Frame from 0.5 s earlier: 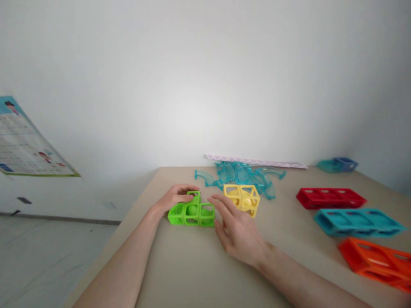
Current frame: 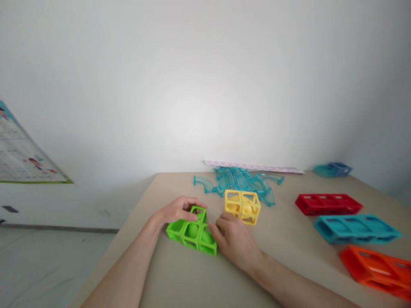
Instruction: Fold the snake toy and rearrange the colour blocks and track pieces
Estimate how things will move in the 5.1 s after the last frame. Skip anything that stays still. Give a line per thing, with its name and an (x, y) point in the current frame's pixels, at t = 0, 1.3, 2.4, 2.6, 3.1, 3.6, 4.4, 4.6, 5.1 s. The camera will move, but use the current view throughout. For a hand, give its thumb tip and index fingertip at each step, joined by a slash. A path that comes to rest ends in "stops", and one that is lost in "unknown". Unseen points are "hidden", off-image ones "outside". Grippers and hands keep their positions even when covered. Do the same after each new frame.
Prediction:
green magnetic tile block: (193, 233) (207, 230) (203, 231) (203, 234) (203, 235) (204, 234) (205, 232) (206, 221) (209, 220)
left hand: (197, 220)/(206, 209) (214, 237)/(212, 216) (190, 225)/(206, 212) (191, 226)/(208, 211) (190, 226)/(207, 211) (190, 226)/(206, 212) (207, 220)/(211, 214) (206, 217)/(208, 195) (210, 227)/(212, 210)
right hand: (211, 223)/(216, 237) (205, 273)/(211, 268) (225, 243)/(219, 246) (214, 251)/(217, 248) (230, 239)/(221, 240) (218, 260)/(211, 240) (222, 252)/(217, 230) (221, 242)/(213, 215) (221, 233)/(219, 203)

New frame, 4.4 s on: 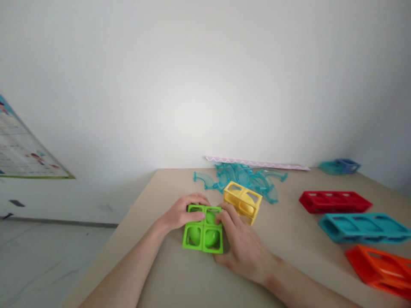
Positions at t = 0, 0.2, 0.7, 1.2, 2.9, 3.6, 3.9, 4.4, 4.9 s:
yellow magnetic tile block: (243, 202) (243, 202) (243, 202) (243, 202) (333, 182) (356, 183) stops
green magnetic tile block: (204, 228) (206, 218) (208, 216) (208, 218) (218, 224) (287, 163) (295, 180) (304, 178) (304, 178)
dark red long block: (335, 202) (335, 202) (335, 202) (335, 202) (335, 202) (335, 202) (335, 202) (321, 203) (342, 206)
left hand: (206, 217)/(211, 210) (205, 213)/(208, 190) (209, 224)/(211, 207) (197, 206)/(212, 207) (202, 207)/(215, 216) (207, 206)/(219, 206) stops
right hand: (221, 249)/(217, 226) (220, 239)/(212, 212) (220, 230)/(219, 199) (217, 230)/(217, 201) (297, 165)/(293, 161) (301, 165)/(285, 155) (312, 177)/(293, 169) (313, 192)/(314, 177) (353, 208)/(350, 197)

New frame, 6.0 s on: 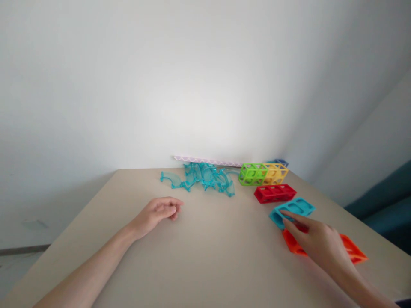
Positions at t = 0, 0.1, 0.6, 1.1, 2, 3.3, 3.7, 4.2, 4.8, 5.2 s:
green magnetic tile block: (253, 174) (253, 174) (253, 174) (253, 174) (253, 174) hidden (264, 176) (251, 176) stops
left hand: (175, 209)/(183, 206) (175, 209)/(183, 205) (175, 209)/(182, 206) (175, 210)/(182, 206) (176, 209)/(182, 207) (259, 181)/(269, 163) (256, 184)/(262, 169) (196, 205)/(209, 184) (168, 200)/(175, 196) (166, 200)/(174, 194)
right hand: (286, 219)/(283, 212) (284, 219)/(281, 212) (293, 222)/(289, 218) (290, 218)/(290, 209) (267, 176)/(257, 166) (267, 177)/(257, 165) (270, 177)/(261, 163) (277, 173)/(261, 160) (188, 209)/(182, 204) (187, 200)/(182, 191)

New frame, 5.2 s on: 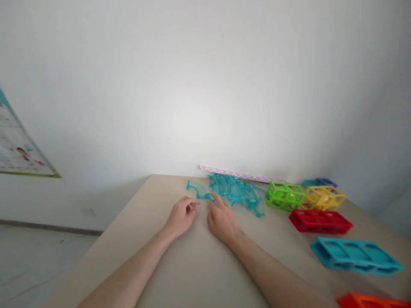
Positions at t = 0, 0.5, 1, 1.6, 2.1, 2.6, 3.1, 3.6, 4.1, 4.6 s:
clear teal curved track piece: (195, 187) (189, 193) (188, 194) (186, 195) (188, 197) (185, 196) (185, 199) (180, 193) (185, 196) (177, 191)
clear teal curved track piece: hidden hidden hidden (207, 200) (201, 207) (212, 201) (210, 198) (214, 185) (202, 195) (211, 209)
clear teal curved track piece: hidden hidden hidden hidden hidden hidden hidden (207, 214) (204, 228) hidden
left hand: (192, 209)/(199, 204) (198, 208)/(195, 196) (187, 204)/(191, 203) (181, 195)/(181, 189) (192, 200)/(193, 196) (189, 200)/(187, 190) (189, 202)/(190, 195) (184, 199)/(182, 186) (193, 210)/(193, 198) (179, 191)/(181, 189)
right hand: (211, 212)/(206, 202) (214, 210)/(211, 200) (214, 207)/(214, 194) (216, 199)/(213, 188) (210, 206)/(206, 192) (205, 219)/(192, 216) (206, 210)/(202, 204) (220, 198)/(221, 188) (203, 215)/(197, 206) (205, 214)/(211, 193)

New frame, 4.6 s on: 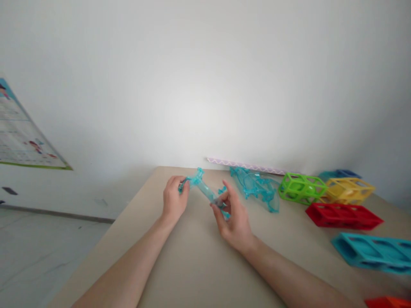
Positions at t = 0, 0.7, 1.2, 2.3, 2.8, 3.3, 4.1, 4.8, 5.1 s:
clear teal curved track piece: (185, 183) (195, 183) (186, 182) (184, 185) (194, 193) (199, 199) (193, 207) (191, 205) (193, 204)
clear teal curved track piece: (222, 201) (220, 193) (218, 189) (206, 193) (210, 195) (206, 198) (199, 206) (197, 201) (197, 203)
clear teal straight track piece: (205, 189) (211, 179) (203, 185) (211, 186) stops
left hand: (187, 182)/(189, 180) (194, 193)/(197, 188) (187, 180)/(192, 184) (188, 188)/(189, 181) (196, 202)/(200, 189) (196, 185)/(201, 183) (197, 183)/(196, 187) (189, 182)/(189, 185) (188, 182)/(190, 184)

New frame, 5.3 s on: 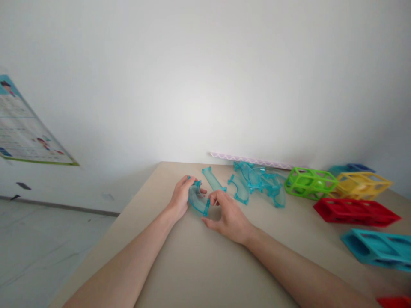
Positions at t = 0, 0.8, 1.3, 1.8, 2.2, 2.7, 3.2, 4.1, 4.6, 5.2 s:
green magnetic tile block: (311, 183) (311, 183) (311, 183) (292, 177) (293, 175) (290, 176) (299, 177) (310, 178) stops
clear teal curved track piece: (196, 200) (196, 205) (195, 205) (195, 206) (195, 206) (195, 207) (196, 207) (196, 208) (196, 209) (211, 204)
clear teal curved track piece: (201, 198) (200, 202) (199, 203) (199, 203) (198, 204) (199, 205) (200, 205) (199, 206) (200, 207) (214, 203)
clear teal curved track piece: (240, 189) (223, 188) hidden hidden hidden hidden hidden hidden hidden hidden
clear teal curved track piece: hidden (275, 174) (275, 174) (263, 172) (250, 180) (251, 180) (257, 178) (247, 176) stops
bunch of clear teal track pieces: (261, 181) (237, 172) (215, 175) stops
left hand: (197, 178)/(196, 181) (199, 180)/(199, 182) (197, 180)/(197, 183) (197, 180)/(197, 183) (197, 181)/(197, 183) (198, 182)/(198, 184) (199, 182)/(198, 184) (200, 182)/(199, 185) (200, 182)/(199, 185) (202, 183)/(210, 186)
right hand: (206, 218)/(211, 207) (223, 181)/(232, 172) (241, 170)/(245, 162) (250, 178)/(250, 170) (258, 169)/(254, 162) (258, 179)/(253, 164) (264, 178)/(260, 166) (256, 178)/(252, 166) (258, 177)/(255, 173) (211, 217)/(211, 193)

